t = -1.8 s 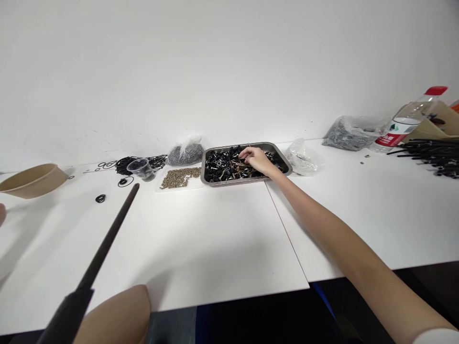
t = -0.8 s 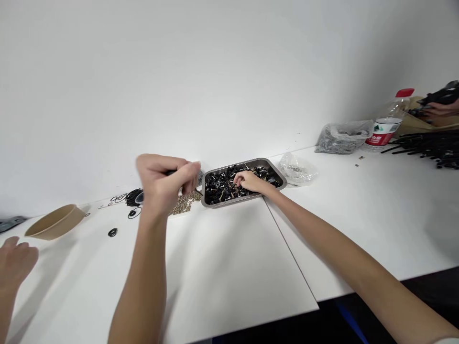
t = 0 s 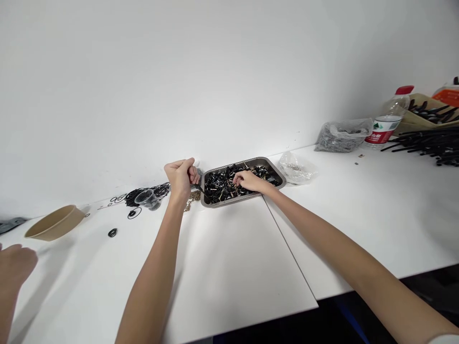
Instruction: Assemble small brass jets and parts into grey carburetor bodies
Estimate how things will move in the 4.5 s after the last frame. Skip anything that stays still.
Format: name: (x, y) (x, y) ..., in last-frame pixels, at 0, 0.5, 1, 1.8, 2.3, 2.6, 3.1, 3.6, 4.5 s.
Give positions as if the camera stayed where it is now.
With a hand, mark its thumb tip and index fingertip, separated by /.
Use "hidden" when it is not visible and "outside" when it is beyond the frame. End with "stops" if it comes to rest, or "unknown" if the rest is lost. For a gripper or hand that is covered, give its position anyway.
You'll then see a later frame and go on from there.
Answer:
red-handled screwdriver: (195, 184) (201, 187) hidden hidden (199, 196) (198, 204) (196, 206) stops
small black cylindrical part: hidden hidden hidden hidden hidden hidden hidden (237, 184) (217, 192)
left hand: (197, 160)/(192, 176) (206, 160)/(199, 176) (211, 161)/(202, 177) (217, 166)/(210, 185) (197, 180)/(198, 196) (189, 198)/(194, 201) (201, 189)/(204, 186) (225, 211)/(233, 213) (227, 201)/(219, 192)
right hand: (241, 182)/(234, 184) (242, 182)/(234, 184) (242, 183)/(234, 185) (241, 182)/(233, 184) (231, 184)/(231, 181) (231, 185)/(231, 182) (242, 188)/(234, 187) (243, 187)/(236, 185) (223, 189)/(216, 188)

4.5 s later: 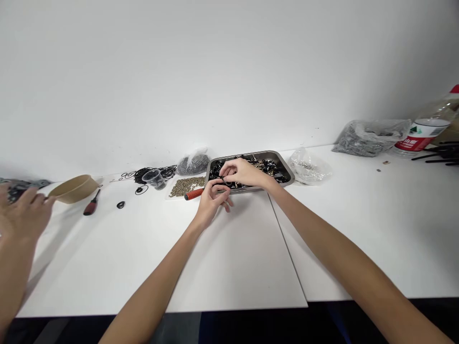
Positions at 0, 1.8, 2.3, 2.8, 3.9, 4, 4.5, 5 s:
small black cylindrical part: (222, 181) (225, 195) (227, 193) (226, 190) (239, 188) (253, 186) (258, 209) (256, 208)
thin brass jet needle: hidden (258, 171) (245, 163) (226, 182) (231, 192) (243, 192) (250, 219) (248, 217)
left hand: (231, 190)/(224, 181) (237, 198)/(228, 187) (236, 197)/(231, 189) (233, 196)/(224, 180) (225, 187)/(225, 178) (220, 184)/(221, 177) (173, 177)/(175, 176) (142, 190)/(131, 183)
right hand: (227, 178)/(221, 176) (266, 174)/(261, 175) (248, 169)/(245, 169) (228, 187)/(225, 184) (238, 193)/(238, 190) (247, 195)/(249, 192) (254, 218)/(252, 212) (249, 217)/(246, 212)

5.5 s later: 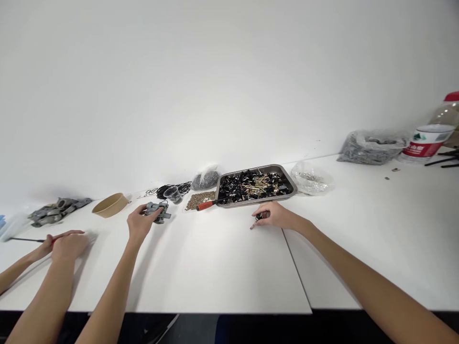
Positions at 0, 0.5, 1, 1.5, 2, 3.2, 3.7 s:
grey carburetor body: (156, 212) (237, 235) (260, 230) (258, 232) (256, 234) (256, 229) (256, 221)
small black cylindrical part: (261, 216) (268, 202) (271, 193) (263, 197) (249, 212) (237, 204) (235, 204)
thin brass jet needle: (254, 225) (257, 208) (259, 197) (255, 204) (249, 215) (240, 215) (240, 216)
left hand: (163, 206)/(154, 204) (240, 237)/(236, 221) (259, 227)/(257, 214) (248, 223)/(253, 213) (243, 218)/(249, 207) (238, 208)/(237, 202) (237, 207)/(236, 202)
right hand: (255, 224)/(253, 219) (260, 205)/(261, 203) (264, 195)/(265, 194) (258, 199)/(261, 195) (243, 220)/(245, 205) (250, 225)/(244, 209) (252, 216)/(251, 202)

